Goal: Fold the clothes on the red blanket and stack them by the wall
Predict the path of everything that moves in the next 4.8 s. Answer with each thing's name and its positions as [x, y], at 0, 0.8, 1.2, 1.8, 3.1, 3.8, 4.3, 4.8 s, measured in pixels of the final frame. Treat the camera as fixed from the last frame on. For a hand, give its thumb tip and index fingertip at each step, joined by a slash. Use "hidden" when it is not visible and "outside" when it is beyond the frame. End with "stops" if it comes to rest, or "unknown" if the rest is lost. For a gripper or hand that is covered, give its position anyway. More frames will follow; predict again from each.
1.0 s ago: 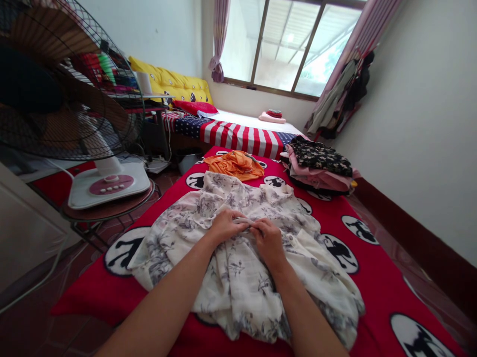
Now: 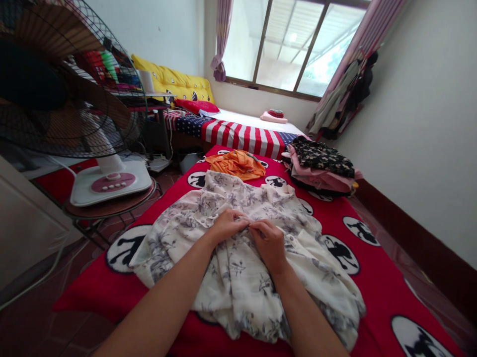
white floral shirt: [247, 248] [247, 248] [247, 249] [247, 249] [248, 258] stops
left hand: [248, 222]/[250, 224] [251, 226]/[252, 225] [250, 227]/[253, 224] [252, 226]/[253, 224] [262, 236]/[263, 237] [261, 236]/[265, 228] [260, 225]/[259, 231] [261, 231]/[262, 231]
right hand: [253, 226]/[249, 228] [255, 225]/[253, 228] [255, 226]/[250, 222] [257, 226]/[255, 227] [280, 261]/[275, 261] [271, 233]/[268, 233] [267, 249]/[265, 244] [266, 242]/[260, 239]

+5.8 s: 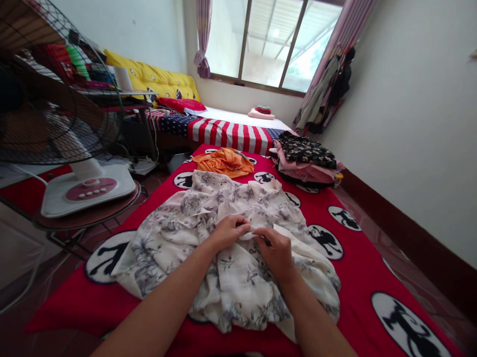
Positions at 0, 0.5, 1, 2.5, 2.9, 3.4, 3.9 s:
left hand: [250, 226]/[249, 231] [251, 228]/[251, 233] [253, 233]/[253, 233] [249, 235]/[257, 237] [257, 229]/[259, 231] [218, 201]/[221, 195] [201, 201]/[201, 192]
right hand: [259, 235]/[252, 234] [255, 233]/[252, 238] [255, 235]/[251, 239] [259, 233]/[254, 231] [263, 231]/[263, 230] [282, 221]/[281, 222] [315, 220]/[311, 225]

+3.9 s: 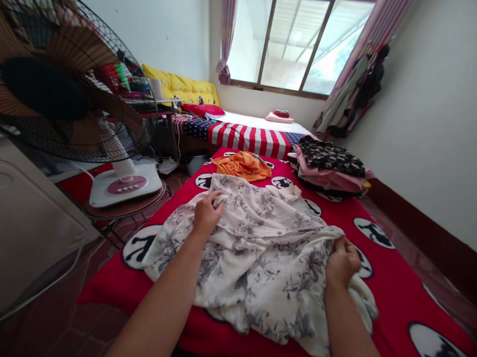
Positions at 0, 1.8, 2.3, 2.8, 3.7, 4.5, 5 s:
white floral shirt: [257, 253] hidden [259, 223] [262, 222] [261, 214] [261, 211] [259, 217]
left hand: [221, 202]/[220, 193] [300, 284]/[316, 263] [207, 209]/[200, 201] [210, 274]/[212, 234] [204, 187]/[204, 186] [228, 262]/[235, 236] [227, 292]/[243, 259]

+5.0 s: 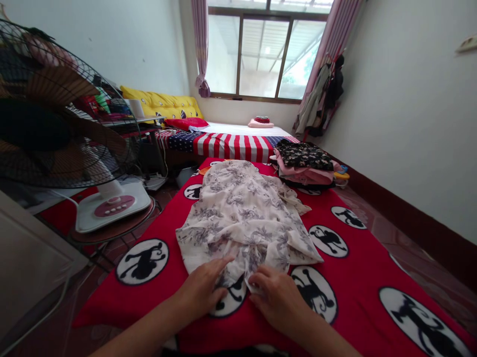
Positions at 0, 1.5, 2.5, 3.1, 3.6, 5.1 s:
white floral shirt: [244, 218] [248, 233] [245, 232] [247, 244] [254, 230] [255, 222]
left hand: [222, 291]/[234, 259] [219, 240]/[219, 227] [157, 276]/[174, 282] [159, 293]/[174, 299] [253, 219]/[253, 205] [256, 222]/[257, 210]
right hand: [255, 297]/[249, 289] [347, 258]/[340, 251] [345, 298]/[334, 303] [362, 321]/[341, 320] [282, 207]/[288, 193] unknown

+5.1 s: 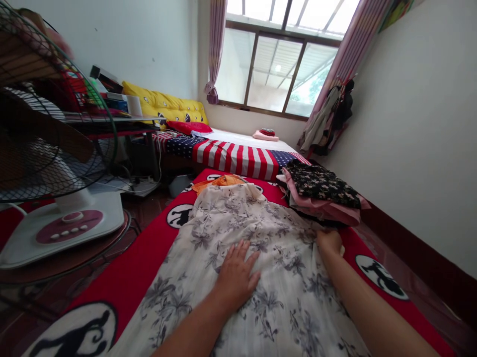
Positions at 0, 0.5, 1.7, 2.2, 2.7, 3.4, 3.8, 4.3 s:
white floral shirt: [257, 273] [260, 272] [247, 266] [239, 267] [239, 268] [238, 268] [238, 268] [232, 271]
left hand: [259, 274]/[260, 254] [259, 275]/[261, 257] [212, 240]/[214, 232] unknown

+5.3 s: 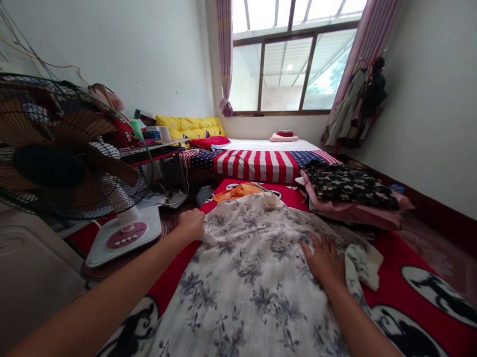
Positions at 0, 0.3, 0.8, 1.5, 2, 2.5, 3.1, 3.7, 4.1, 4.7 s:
white floral shirt: [257, 278] [263, 271] [268, 269] [267, 274] [272, 275] [269, 275] [271, 261] [276, 271] [273, 277] [269, 279]
left hand: [208, 228]/[207, 228] [257, 228]/[266, 223] [253, 203]/[259, 199] [245, 206]/[243, 218] [258, 233]/[252, 224] [262, 238]/[260, 228] [262, 240]/[260, 232] [261, 238]/[260, 229] [256, 227]/[254, 224] [241, 219]/[235, 211]
right hand: [305, 244]/[313, 234] [304, 245]/[313, 235] [305, 244]/[313, 235] [305, 244]/[312, 235] [303, 235]/[304, 228] [244, 212]/[245, 195] [243, 186]/[243, 180] [268, 212]/[266, 207] unknown

